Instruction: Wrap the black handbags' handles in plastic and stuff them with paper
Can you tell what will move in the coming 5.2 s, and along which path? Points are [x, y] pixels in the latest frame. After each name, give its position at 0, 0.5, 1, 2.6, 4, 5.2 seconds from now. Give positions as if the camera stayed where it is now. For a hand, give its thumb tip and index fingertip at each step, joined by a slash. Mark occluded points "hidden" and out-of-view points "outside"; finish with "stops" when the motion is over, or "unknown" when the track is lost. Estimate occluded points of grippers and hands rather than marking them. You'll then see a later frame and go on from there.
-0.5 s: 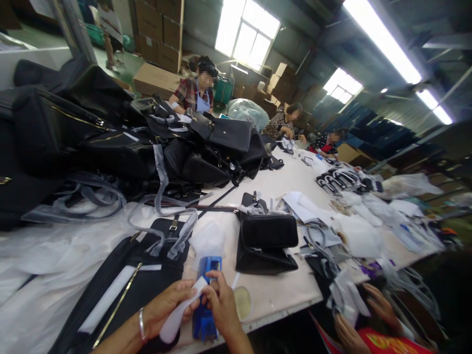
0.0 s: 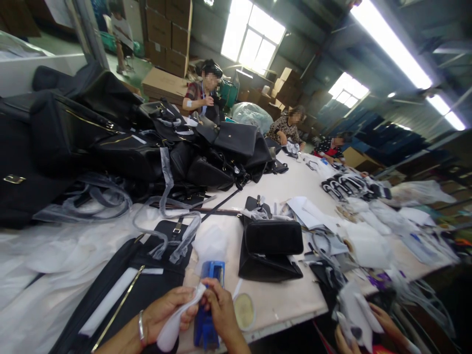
folded white paper strip: [181, 317] [192, 303] [182, 323] [193, 315] [189, 325] [189, 320]
left hand: [198, 295]/[203, 301] [206, 302]/[205, 300] [188, 305]/[195, 316] [198, 313]/[197, 317] [200, 326]/[193, 320] [199, 321]/[194, 319]
right hand: [210, 289]/[203, 284] [203, 289]/[202, 290] [208, 298]/[205, 293] unknown

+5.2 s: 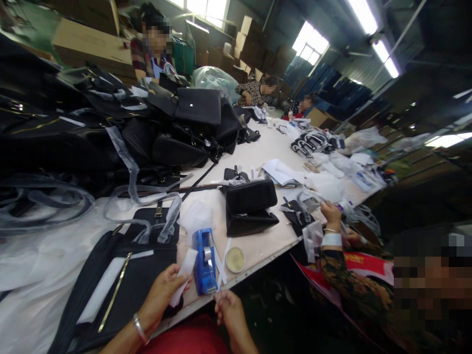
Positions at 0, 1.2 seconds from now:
right hand: [216, 293]/[217, 302] [193, 274]/[186, 276]

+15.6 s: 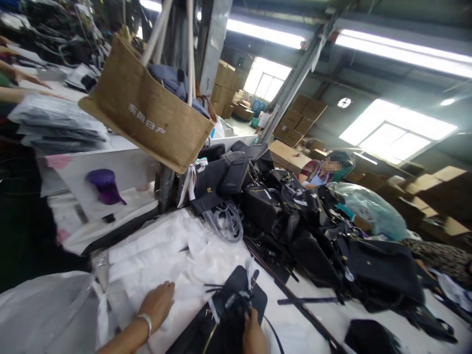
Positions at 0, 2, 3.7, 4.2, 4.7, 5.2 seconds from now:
black leather shoulder strap: [235, 298] [247, 315] stops
clear plastic sleeve: hidden hidden hidden [228, 327] [201, 344] [222, 307]
left hand: [171, 304]/[176, 291] [178, 262]/[174, 266] unknown
right hand: [250, 321]/[243, 311] [195, 291]/[188, 294] unknown

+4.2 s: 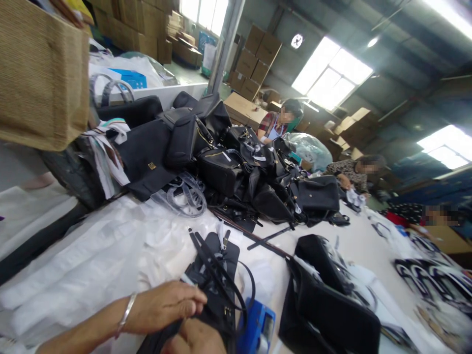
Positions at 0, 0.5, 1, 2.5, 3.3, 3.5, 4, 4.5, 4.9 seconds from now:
black leather shoulder strap: [220, 274] [220, 274] [220, 274] [223, 265] [213, 284] [213, 295] [202, 312] [197, 327] [195, 327]
clear plastic sleeve: [190, 313] [166, 336] [185, 290] [158, 285] [167, 285] [169, 291] [177, 314] [177, 324] [176, 326]
left hand: [195, 307]/[199, 313] [155, 341]/[172, 305] [185, 293]/[178, 296] [168, 274]/[157, 290] [174, 280]/[160, 294] [175, 287]/[163, 300] [178, 316]/[168, 331] [181, 323]/[179, 333] [179, 318]/[172, 332]
right hand: [179, 337]/[174, 342] [178, 330]/[172, 336] [197, 287]/[197, 285] [202, 250]/[203, 245] [222, 287]/[225, 301] [222, 298]/[223, 311] [212, 317]/[214, 323] [203, 334]/[206, 341] [204, 329]/[197, 317]

